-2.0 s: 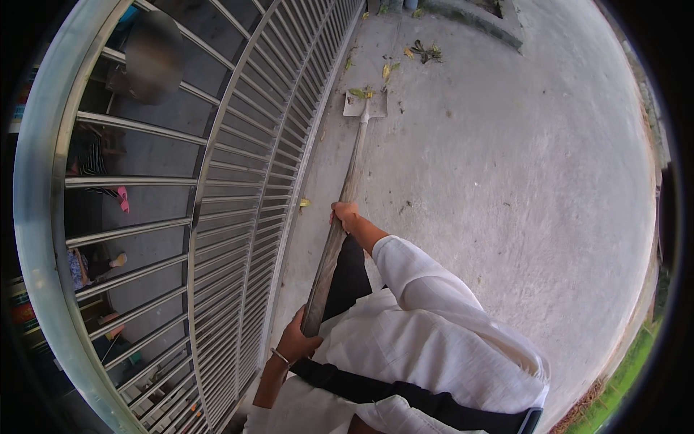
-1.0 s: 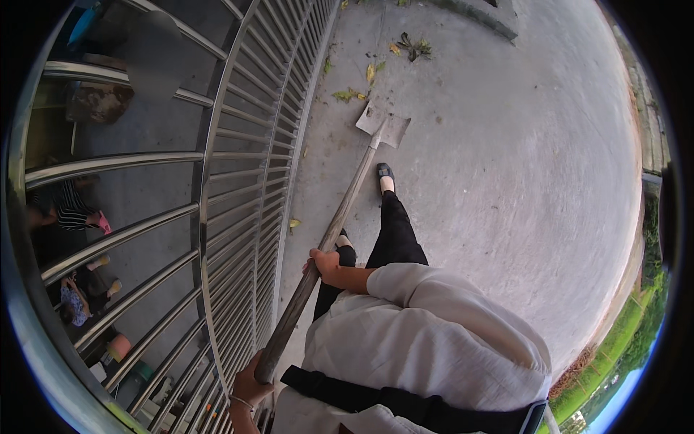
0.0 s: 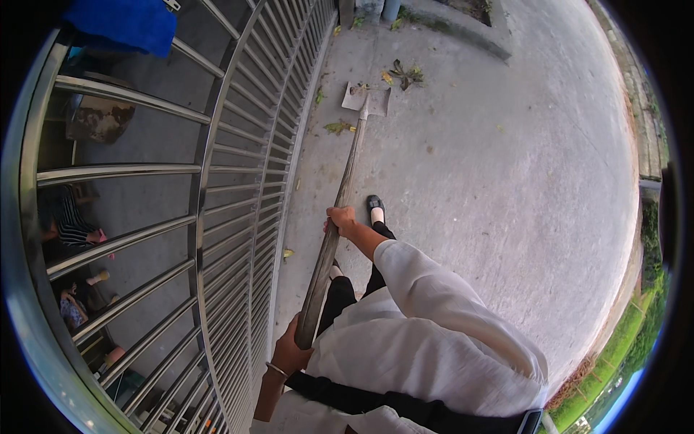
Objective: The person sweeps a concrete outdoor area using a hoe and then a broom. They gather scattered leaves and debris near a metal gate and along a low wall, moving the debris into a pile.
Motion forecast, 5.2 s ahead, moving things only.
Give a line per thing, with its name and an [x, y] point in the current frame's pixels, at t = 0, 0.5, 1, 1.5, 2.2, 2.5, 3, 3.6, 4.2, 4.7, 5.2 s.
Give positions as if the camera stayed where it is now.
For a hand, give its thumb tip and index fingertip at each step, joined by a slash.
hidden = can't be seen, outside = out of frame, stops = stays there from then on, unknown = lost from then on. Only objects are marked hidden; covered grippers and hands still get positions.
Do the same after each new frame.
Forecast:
flat metal shovel with long wooden handle: [345, 190] [350, 179] [347, 238] [362, 242] [383, 212] [397, 187] [401, 185] [419, 165] [438, 126] [447, 81] [447, 119]
left hand: [312, 343]/[298, 309] [318, 330]/[304, 296] [255, 392]/[248, 353] [271, 376]/[265, 344] [293, 345]/[290, 317] [315, 320]/[310, 288] [318, 321]/[313, 289] [339, 298]/[333, 263] [402, 235]/[386, 200] [439, 145]/[426, 121] [356, 155]/[360, 131]
right hand: [327, 211]/[328, 214] [332, 197]/[334, 200] [315, 262]/[315, 266] [330, 259]/[329, 262] [350, 225]/[350, 230] [364, 203]/[364, 206] [364, 204]/[364, 207] [385, 182]/[386, 185] [405, 143]/[407, 148] [420, 99]/[422, 104] [399, 127]/[408, 140]

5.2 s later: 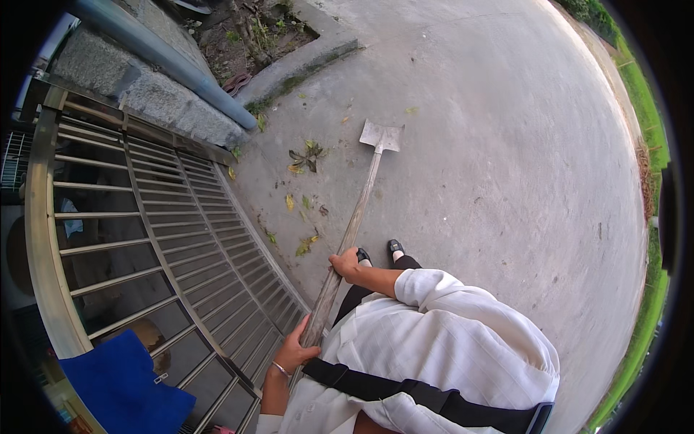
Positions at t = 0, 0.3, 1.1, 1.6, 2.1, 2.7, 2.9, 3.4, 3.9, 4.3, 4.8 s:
flat metal shovel with long wooden handle: [355, 222] [367, 193] [436, 72] [432, 62] [439, 93] [444, 101] [450, 102] [465, 118] [482, 132] [500, 163] [519, 194]
left hand: [319, 349]/[310, 317] [337, 312]/[326, 276] [455, 115]/[429, 106] [444, 95]/[419, 84] [336, 33]/[350, 38] outside/[366, 7] outside/[379, 9] [371, 25]/[397, 32] [395, 37]/[417, 43] [445, 89]/[465, 93] [482, 121]/[495, 124]
right hand: [332, 256]/[347, 252] [344, 222]/[350, 224] [412, 93]/[413, 100] [406, 84]/[406, 89] [396, 88]/[393, 96] [405, 94]/[405, 97] [411, 97]/[411, 99] [425, 113]/[424, 115] [445, 125]/[444, 126] [468, 153]/[465, 158] [490, 179]/[488, 181]

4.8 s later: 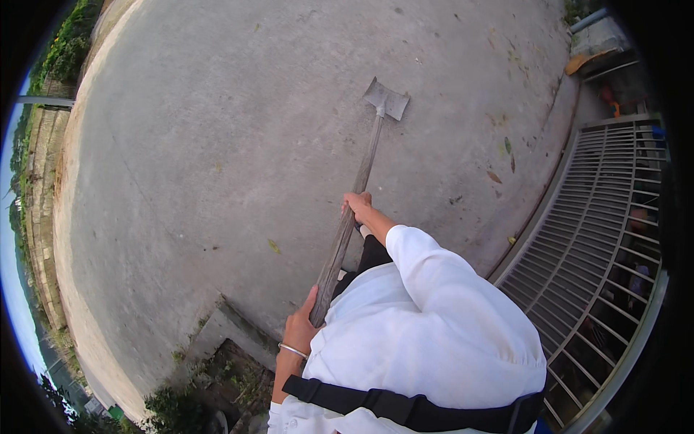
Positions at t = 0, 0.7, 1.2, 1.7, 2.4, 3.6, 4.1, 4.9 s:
flat metal shovel with long wooden handle: [362, 177] [370, 169] [347, 121] [315, 51] outside outside outside outside
left hand: [328, 322]/[314, 289] [324, 316]/[311, 279] [309, 251]/[293, 218] [208, 121]/[220, 99] outside outside outside outside
right hand: [344, 199]/[347, 199] [344, 198]/[352, 197] [328, 156]/[339, 151] [296, 87]/[299, 90] [359, 4]/[360, 6] outside outside outside

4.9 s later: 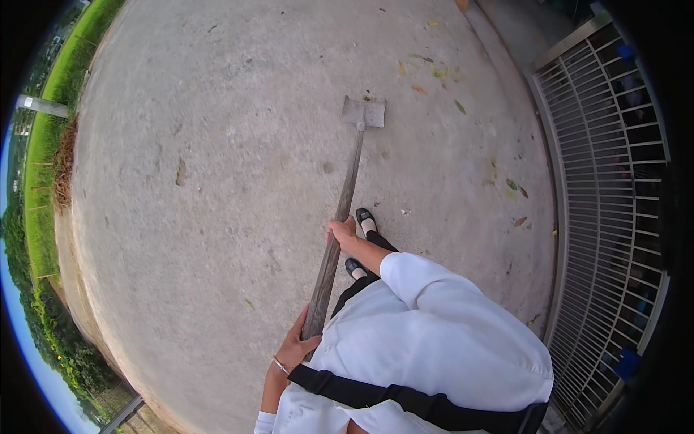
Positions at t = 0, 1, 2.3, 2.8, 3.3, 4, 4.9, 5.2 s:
flat metal shovel with long wooden handle: [347, 194] [302, 152] [243, 13] outside outside outside outside outside
left hand: [323, 337]/[311, 306] [297, 327]/[277, 287] [181, 43]/[190, 49] [205, 9]/[207, 14] outside outside outside outside
right hand: [331, 226]/[338, 219] [294, 196]/[297, 197] [236, 47]/[238, 48] [244, 21]/[246, 21] outside outside outside outside

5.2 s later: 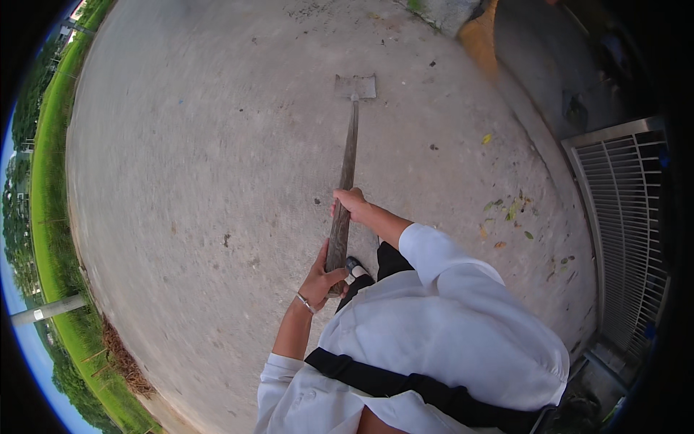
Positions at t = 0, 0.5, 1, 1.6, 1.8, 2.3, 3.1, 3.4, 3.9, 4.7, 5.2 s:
flat metal shovel with long wooden handle: [347, 173] [352, 168] [351, 171] [353, 204] [351, 239] [384, 240] [390, 234] [373, 241] [404, 134] [427, 67] [424, 56]
left hand: [347, 277]/[330, 245] [353, 274]/[336, 240] [344, 275]/[330, 241] [306, 352]/[297, 308] [268, 381]/[269, 337] [310, 364]/[311, 331] [320, 356]/[323, 327] [302, 367]/[305, 337] [360, 225]/[362, 205] [402, 97]/[400, 94] [395, 84]/[394, 83]
right hand: [333, 195]/[335, 200] [337, 194]/[339, 199] [334, 195]/[336, 200] [328, 228]/[330, 230] [321, 258]/[324, 261] [358, 252]/[360, 256] [362, 241]/[363, 243] [345, 252]/[347, 252] [378, 149]/[379, 151] [400, 86]/[403, 88] [398, 77]/[400, 80]

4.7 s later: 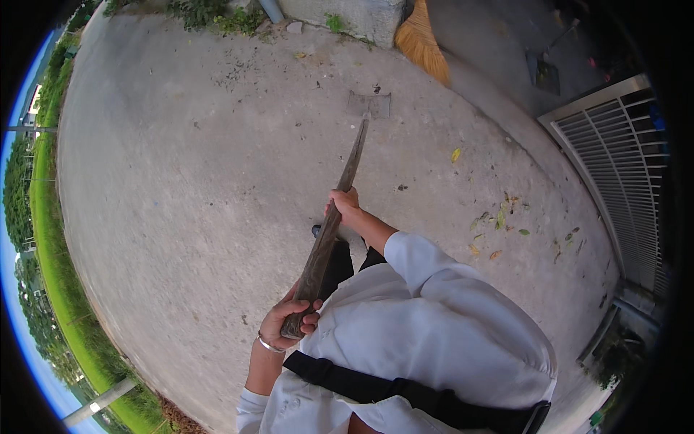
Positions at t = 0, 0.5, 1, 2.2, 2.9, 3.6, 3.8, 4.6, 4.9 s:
flat metal shovel with long wooden handle: [347, 179] [341, 162] [335, 156] [272, 153] [262, 126] [224, 134] [210, 149] [145, 134] [138, 129]
left hand: [308, 303]/[313, 273] [300, 283]/[306, 253] [298, 272]/[304, 246] [248, 251]/[255, 231] [236, 215]/[244, 202] [191, 232]/[203, 215] [169, 252]/[187, 236] [136, 165]/[143, 164] [130, 153]/[137, 153]
right hand: [331, 191]/[336, 190] [327, 178]/[331, 179] [323, 173]/[327, 174] [280, 167]/[284, 169] [270, 143]/[275, 147] [231, 164]/[237, 165] [219, 185]/[223, 186] [160, 155]/[165, 151] [153, 145]/[155, 145]

